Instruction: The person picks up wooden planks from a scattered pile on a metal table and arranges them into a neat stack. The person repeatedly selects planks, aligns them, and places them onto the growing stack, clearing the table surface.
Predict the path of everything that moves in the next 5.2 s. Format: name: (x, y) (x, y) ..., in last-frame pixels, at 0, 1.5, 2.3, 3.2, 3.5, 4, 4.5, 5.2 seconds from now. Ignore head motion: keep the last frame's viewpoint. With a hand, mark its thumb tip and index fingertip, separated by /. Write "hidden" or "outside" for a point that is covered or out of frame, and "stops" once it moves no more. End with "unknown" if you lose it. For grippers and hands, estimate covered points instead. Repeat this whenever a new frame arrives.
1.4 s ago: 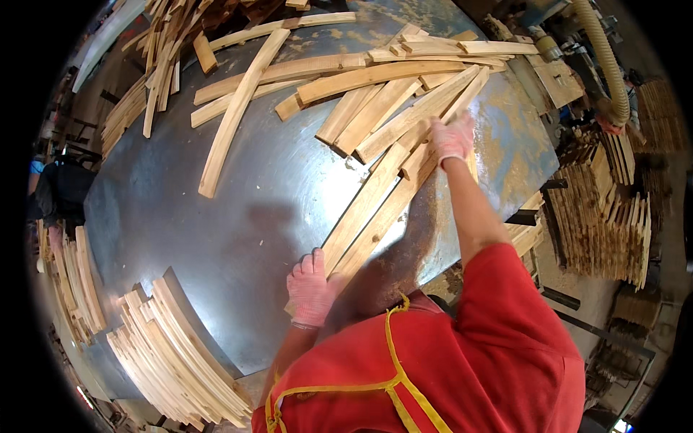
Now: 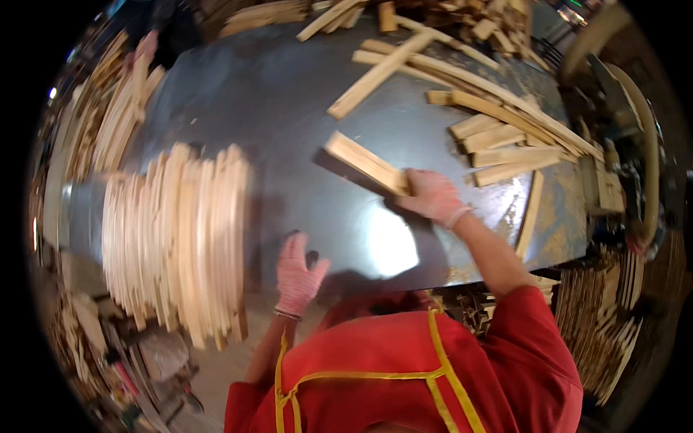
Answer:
pale wooden plank: hidden (285, 199) (247, 242) (247, 242) (247, 242) (247, 242) (247, 242) hidden
bundle of curved wooden planks: hidden (519, 171) (509, 171) (438, 196) (402, 207) (391, 211) (481, 197) (267, 239)
left hand: (323, 263)/(302, 234) (293, 263)/(278, 250) (410, 192)/(407, 161) (343, 272)/(350, 267) (350, 269)/(360, 273) (380, 242)/(352, 212) (433, 255)/(420, 210) (305, 283)/(267, 260)
right hand: (398, 201)/(410, 186) (363, 254)/(365, 235) (519, 168)/(533, 179) (445, 207)/(438, 198) (426, 168)/(424, 166) (398, 206)/(406, 192) (470, 234)/(475, 215) (325, 211)/(328, 178)

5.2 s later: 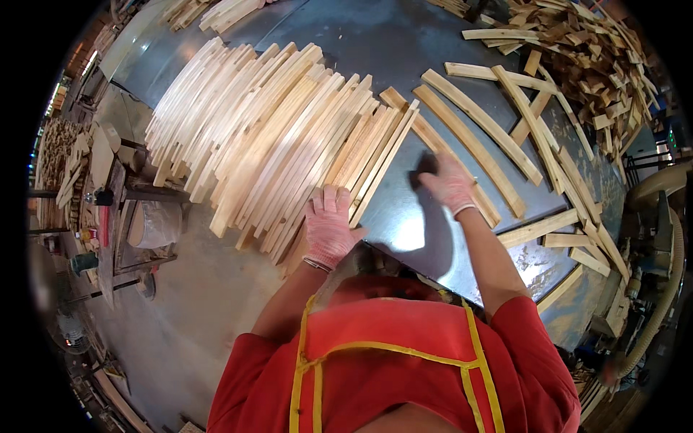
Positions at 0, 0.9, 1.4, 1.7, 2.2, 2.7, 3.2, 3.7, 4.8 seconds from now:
bundle of curved wooden planks: (360, 171) (347, 185) stops
reddish knotted wooden plank: (444, 155) (376, 177) (376, 177) (376, 177) (376, 177) hidden hidden hidden hidden
tan curved wooden plank: (473, 146) (473, 149) (435, 186) (383, 203) (376, 211) (376, 211) hidden hidden hidden
pale curved wooden plank: (484, 122) (486, 126) (439, 184) (388, 202) (413, 208) (390, 211) (400, 138) hidden hidden
golden curved wooden plank: (533, 124) (533, 124) (533, 124) (533, 124) (492, 149) (491, 152) (491, 152) (491, 152) (402, 189)
left hand: (363, 231)/(344, 190) (364, 220)/(368, 185) (366, 216)/(369, 185) (359, 216)/(352, 189) (301, 304)/(292, 294) (327, 287)/(322, 268) (370, 258)/(357, 221) (451, 246)/(456, 208) (384, 260)/(381, 230)
right hand: (420, 180)/(435, 156) (489, 145)/(506, 131) (428, 203)/(446, 190) (367, 244)/(387, 217) (470, 145)/(485, 127) (383, 214)/(402, 190) (384, 227)/(377, 205) (625, 133)/(626, 123) (398, 203)/(407, 194)

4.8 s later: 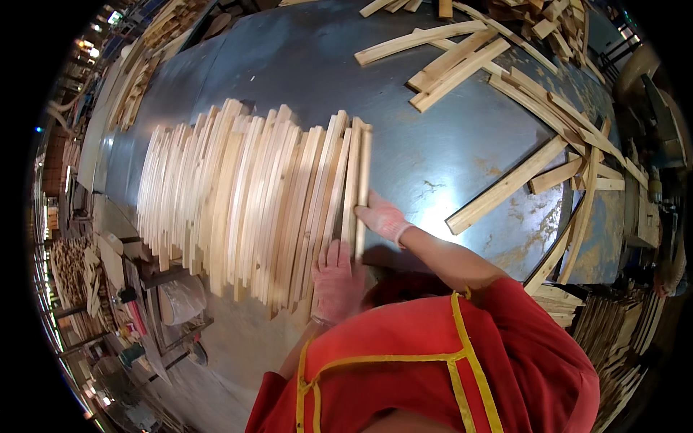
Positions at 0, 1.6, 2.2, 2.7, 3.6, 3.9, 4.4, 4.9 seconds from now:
golden curved wooden plank: (362, 193) (342, 210) (342, 210) hidden hidden hidden hidden hidden
narrow curved wooden plank: (552, 254) (552, 254) (552, 254) (552, 254) (552, 254) (552, 254) (552, 254) (469, 193)
pale knotted wooden plank: (507, 184) (415, 188) (346, 211) (346, 211) (346, 211) hidden hidden hidden
tan curved wooden plank: (583, 214) (482, 210) (360, 203) (357, 208) (351, 218) hidden hidden hidden
broad knotted wooden plank: hidden (506, 109) (506, 109) (455, 109) (397, 223) (364, 218) (275, 212) (181, 178)
slender curved wooden plank: hidden (548, 95) (548, 95) (540, 83) (402, 220) (384, 232) (352, 229) (352, 229)
left hand: (362, 269)/(347, 243) (404, 261)/(406, 244) (349, 269)/(335, 242) (393, 134)/(390, 104) (385, 276)/(371, 248) (362, 277)/(369, 260) (282, 270)/(270, 250) (353, 274)/(346, 251)
right hand: (358, 209)/(369, 195) (465, 215)/(474, 188) (447, 164)/(445, 145) (545, 120)/(554, 111) (390, 224)/(412, 199) (375, 226)/(391, 205) (470, 197)/(483, 177) (465, 184)/(470, 176)

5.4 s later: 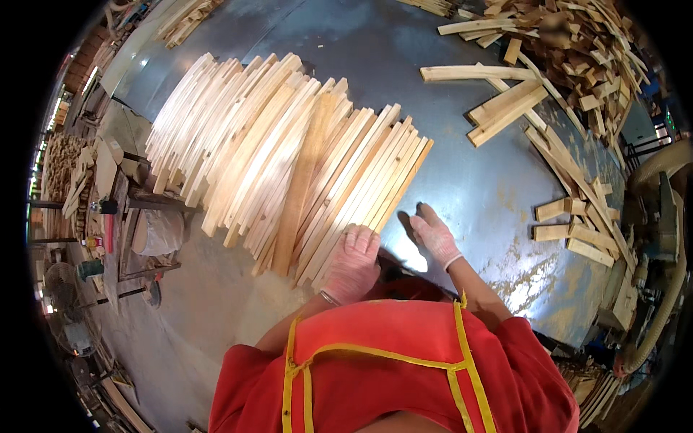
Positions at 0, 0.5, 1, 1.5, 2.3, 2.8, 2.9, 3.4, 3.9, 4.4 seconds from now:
long pale curved plank: (479, 73) (479, 73) (479, 73) (479, 73) (479, 73) (472, 86) (455, 95) (345, 125) (261, 140) (261, 140)
brown curved wooden plank: (505, 101) (505, 101) (505, 101) (505, 101) (505, 101) (489, 94) (473, 103) (358, 113) (254, 136) (278, 121)
narrow curved wooden plank: (390, 206) (402, 193) (298, 123) (276, 122) hidden hidden hidden hidden hidden hidden
pair of brown wooden planks: hidden hidden hidden (537, 114) (542, 133) (516, 142) (499, 160) (466, 121) (367, 61) hidden
wooden plank with dark patch: hidden hidden hidden hidden (463, 223) (463, 223) (463, 223) (463, 223) (463, 223) (448, 225)
left hand: (374, 263)/(376, 236) (370, 251)/(376, 234) (276, 181)/(277, 161) (259, 169)/(269, 154) (419, 86)/(421, 60) (453, 125)/(442, 96) (430, 136)/(419, 107) (313, 183)/(306, 180) (308, 180)/(303, 151) (262, 159)/(253, 133)
right hand: (408, 218)/(418, 207) (379, 204)/(392, 196) (274, 136)/(284, 141) (310, 144)/(323, 139) (579, 164)/(595, 166) (518, 181)/(534, 176) (501, 198)/(518, 189) (485, 165)/(496, 152) (380, 104)/(384, 98) (466, 239)/(474, 207)

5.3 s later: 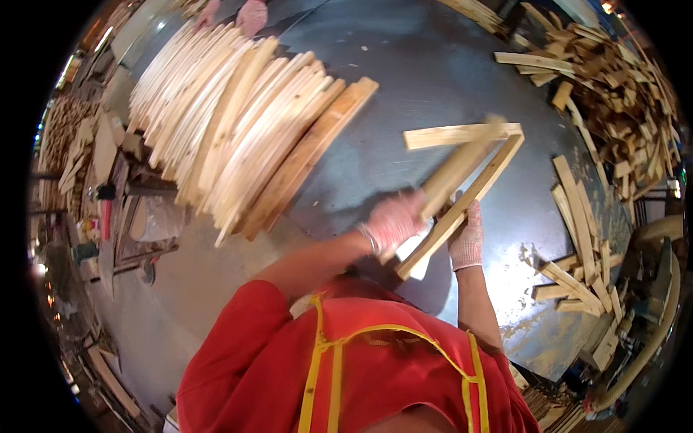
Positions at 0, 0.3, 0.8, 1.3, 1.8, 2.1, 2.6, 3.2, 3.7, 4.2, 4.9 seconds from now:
light curved wooden plank: (444, 186) (428, 205) (340, 176) (320, 138) hidden hidden hidden hidden hidden hidden hidden
wooden plank with dark patch: (463, 206) (446, 197) (354, 171) (330, 142) hidden hidden hidden hidden hidden hidden hidden
short pale wooden plank: (460, 134) (460, 134) (460, 134) (460, 134) (415, 125) (403, 113) (401, 148) (348, 123) hidden hidden hidden
long curved wooden plank: hidden hidden hidden (591, 240) (591, 240) (560, 165) (501, 193) (378, 185) (336, 161) hidden hidden
tan wooden plank: hidden hidden hidden hidden hidden hidden (506, 235) (506, 235) (475, 243) (443, 222) (396, 179)
knotted wooden plank: hidden hidden hidden hidden hidden hidden hidden (564, 305) (560, 298) (552, 273) (409, 174)
left hand: (418, 216)/(412, 196) (317, 220)/(313, 181) (271, 216)/(269, 187) (270, 205)/(264, 175) (418, 179)/(418, 141) (441, 171)/(437, 140) (430, 190)/(432, 175) (356, 186)/(349, 174) (409, 224)/(421, 190) (392, 247)/(394, 225) (353, 222)/(349, 213)
right hand: (468, 203)/(464, 200) (426, 193)/(437, 186) (328, 168)/(349, 155) (296, 171)/(316, 163) (538, 189)/(550, 183) (553, 215)/(572, 200) (478, 236)/(492, 213) (423, 245)/(422, 223) (554, 269)/(560, 291) (538, 267)/(540, 269) (422, 232)/(423, 217)

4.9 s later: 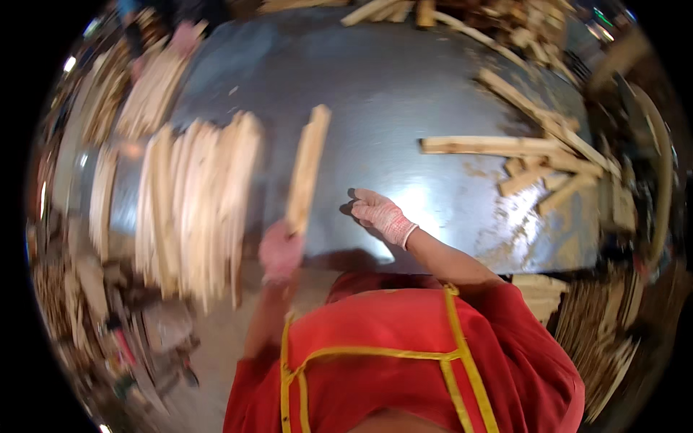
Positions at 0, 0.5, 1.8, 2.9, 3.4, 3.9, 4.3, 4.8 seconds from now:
tan wooden plank: (303, 179) (246, 195) hidden hidden hidden hidden hidden hidden
knotted wooden plank: (313, 168) (254, 200) hidden hidden hidden hidden hidden hidden
long golden curved plank: (493, 145) (493, 145) (493, 145) (279, 129) (297, 178) (281, 199) hidden hidden
pair of pale wooden planks: hidden (563, 179) (367, 186) (249, 214) (249, 214) hidden hidden hidden
tan curved wooden plank: hidden hidden (379, 222) (298, 216) (291, 195) (270, 200) hidden hidden
long knotted wooden plank: hidden hidden hidden hidden (479, 150) (479, 150) (484, 159) (446, 181)
brown wooden plank: hidden hidden hidden hidden hidden (581, 186) (561, 205) (451, 186)
left hand: (297, 234)/(290, 230) (294, 203)/(277, 175) (345, 249)/(332, 239) (316, 239)/(300, 223) (300, 223)/(284, 211) (365, 196)/(360, 160) (441, 175)/(441, 146) (405, 229)/(396, 208)
right hand: (356, 208)/(353, 195) (552, 181)/(553, 186) (363, 250)/(365, 241) (346, 185)/(343, 151) (342, 251)/(340, 229) (554, 192)/(561, 190) (558, 203)/(559, 205) (416, 219)/(412, 214)

